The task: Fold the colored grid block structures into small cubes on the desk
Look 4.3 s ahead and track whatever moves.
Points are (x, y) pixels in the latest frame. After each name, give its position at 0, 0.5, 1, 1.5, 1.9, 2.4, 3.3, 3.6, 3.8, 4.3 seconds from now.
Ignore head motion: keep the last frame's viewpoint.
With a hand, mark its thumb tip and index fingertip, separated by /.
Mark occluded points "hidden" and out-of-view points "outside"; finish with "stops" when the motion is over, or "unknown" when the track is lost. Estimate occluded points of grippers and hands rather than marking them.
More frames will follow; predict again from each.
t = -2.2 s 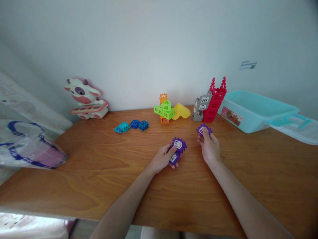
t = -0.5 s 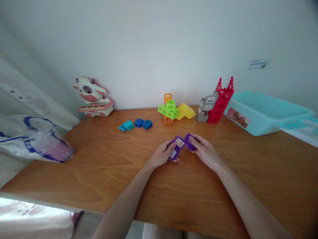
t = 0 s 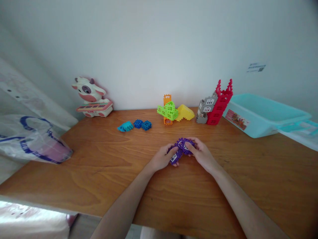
purple grid block stack: (177, 152) (174, 150) (174, 152) (175, 152) (175, 152) (177, 154) (167, 147) (169, 147) (171, 148) (172, 151)
small purple grid piece: (188, 146) (185, 146) hidden hidden hidden hidden (192, 157) (195, 157) (188, 150) hidden
left hand: (179, 148)/(180, 151) (172, 140)/(172, 144) (177, 143)/(177, 144) (180, 147)/(177, 141) (179, 147)/(175, 138) (183, 156)/(181, 146) (174, 147)/(168, 139) (177, 149)/(171, 138) (178, 146)/(173, 142) (177, 144)/(174, 144)
right hand: (185, 142)/(185, 140) (183, 143)/(181, 138) (178, 149)/(173, 143) (173, 161)/(179, 136) (177, 159)/(174, 141) (179, 158)/(173, 144) (182, 162)/(186, 148) (191, 159)/(190, 155) (185, 150)/(185, 147) (180, 151)/(176, 144)

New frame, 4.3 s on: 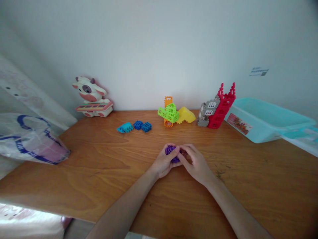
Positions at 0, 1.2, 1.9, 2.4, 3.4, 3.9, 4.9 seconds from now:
purple grid block stack: (172, 154) (179, 165) (166, 146) (176, 152) (178, 157) (179, 158) (119, 134)
left hand: (178, 147)/(175, 147) (181, 163)/(183, 160) (173, 151)/(170, 139) (183, 166)/(178, 145) (181, 169)/(180, 151) (184, 167)/(186, 151) (123, 135)/(111, 128)
right hand: (180, 154)/(177, 147) (173, 170)/(170, 155) (184, 148)/(179, 144) (180, 150)/(174, 150) (178, 152)/(182, 146) (188, 144)/(188, 143) (186, 148)/(187, 148)

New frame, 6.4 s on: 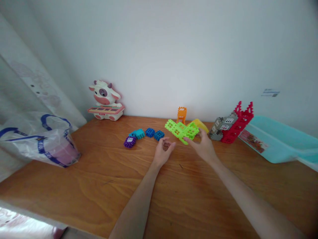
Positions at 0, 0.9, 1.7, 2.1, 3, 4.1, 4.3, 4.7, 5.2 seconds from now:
large green grid block structure: (181, 131) (184, 155) (180, 151) (183, 150) (179, 152) (183, 162) (187, 170) (187, 173) (188, 174)
small green grid block section: hidden (202, 166) (213, 158) (211, 157) (208, 160) (213, 159) stops
left hand: (174, 143)/(170, 140) (189, 155)/(186, 151) (183, 150)/(181, 147) (182, 156)/(179, 143) (177, 158)/(184, 151) (184, 150)/(188, 153) (191, 157)/(192, 159) (194, 161)/(192, 161) (194, 163)/(191, 163)
right hand: (186, 138)/(194, 128) (193, 164)/(193, 159) (204, 155)/(209, 152) (204, 157)/(208, 151) (200, 163)/(199, 157) (197, 166)/(201, 153) (195, 171)/(198, 155) (195, 172)/(195, 158) (196, 174)/(197, 161)

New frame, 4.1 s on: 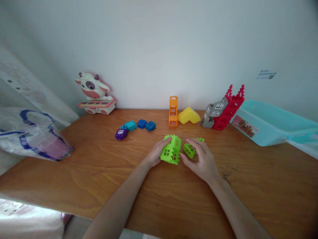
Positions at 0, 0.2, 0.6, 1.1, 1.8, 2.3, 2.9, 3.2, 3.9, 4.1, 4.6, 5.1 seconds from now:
large green grid block structure: (171, 149) (173, 157) (173, 160) (174, 161) (158, 143) (166, 143) (171, 147) (171, 148) (170, 148) (170, 148) (169, 146) (157, 140)
flat green grid panel: hidden hidden hidden hidden (197, 149) (183, 155) (180, 159) (178, 159) (173, 159) (172, 160) (172, 158) (169, 158)
left hand: (172, 138)/(176, 141) (177, 144)/(179, 146) (179, 148)/(179, 148) (179, 149)/(178, 150) (157, 132)/(162, 135) (162, 132)/(170, 135) (163, 134)/(168, 138) (163, 134)/(165, 138) (163, 134)/(165, 138) (163, 135)/(166, 139) (162, 134)/(166, 137) (148, 131)/(156, 132)
right hand: (183, 153)/(187, 140) (181, 157)/(184, 142) (181, 158)/(181, 145) (182, 160)/(183, 148) (191, 152)/(197, 140) (177, 160)/(181, 149) (173, 160)/(172, 157) (172, 160)/(173, 159) (171, 161)/(170, 162) (171, 163)/(169, 162) (173, 160)/(170, 159) (172, 160)/(169, 157)

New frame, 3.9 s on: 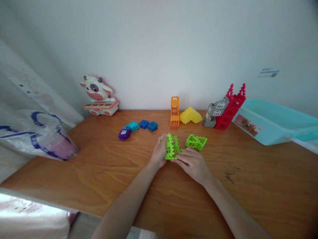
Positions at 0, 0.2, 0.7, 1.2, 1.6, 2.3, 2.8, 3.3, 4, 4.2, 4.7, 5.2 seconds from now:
large green grid block structure: (172, 147) (172, 148) (171, 145) (159, 140) (163, 143) (167, 145) (170, 147) (175, 151) (176, 147) stops
flat green grid panel: (175, 158) (174, 159) (174, 157) (172, 157) (175, 155) (182, 155) stops
left hand: (165, 133)/(167, 138) (165, 134)/(168, 138) (164, 134)/(168, 137) (150, 131)/(158, 132) (155, 132)/(160, 133) (160, 133)/(168, 136) (163, 133)/(167, 136) (173, 140)/(168, 142) (172, 137)/(174, 139) (174, 140)/(175, 140) (173, 139)/(175, 142) (175, 142)/(176, 142)

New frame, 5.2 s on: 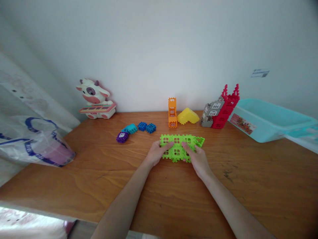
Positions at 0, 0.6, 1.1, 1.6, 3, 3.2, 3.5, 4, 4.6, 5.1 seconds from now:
large green grid block structure: (177, 147) (159, 138) (177, 149) (176, 149) (174, 146) (172, 149) (171, 151) (174, 153) (173, 160) (178, 151)
left hand: (173, 143)/(175, 143) (161, 134)/(161, 134) (176, 142)/(179, 147) (175, 142)/(173, 148) (172, 140)/(174, 140) (175, 142)/(167, 136) (171, 140)/(167, 139) (173, 144)/(173, 144) (141, 127)/(143, 131) (176, 143)/(177, 146)
right hand: (183, 143)/(181, 145) (192, 138)/(189, 139) (181, 143)/(184, 143) (180, 144)/(179, 145) (176, 151)/(174, 145) (176, 154)/(172, 144) (171, 157)/(171, 146) (170, 162)/(170, 142) (169, 164)/(170, 157) (178, 152)/(178, 146)

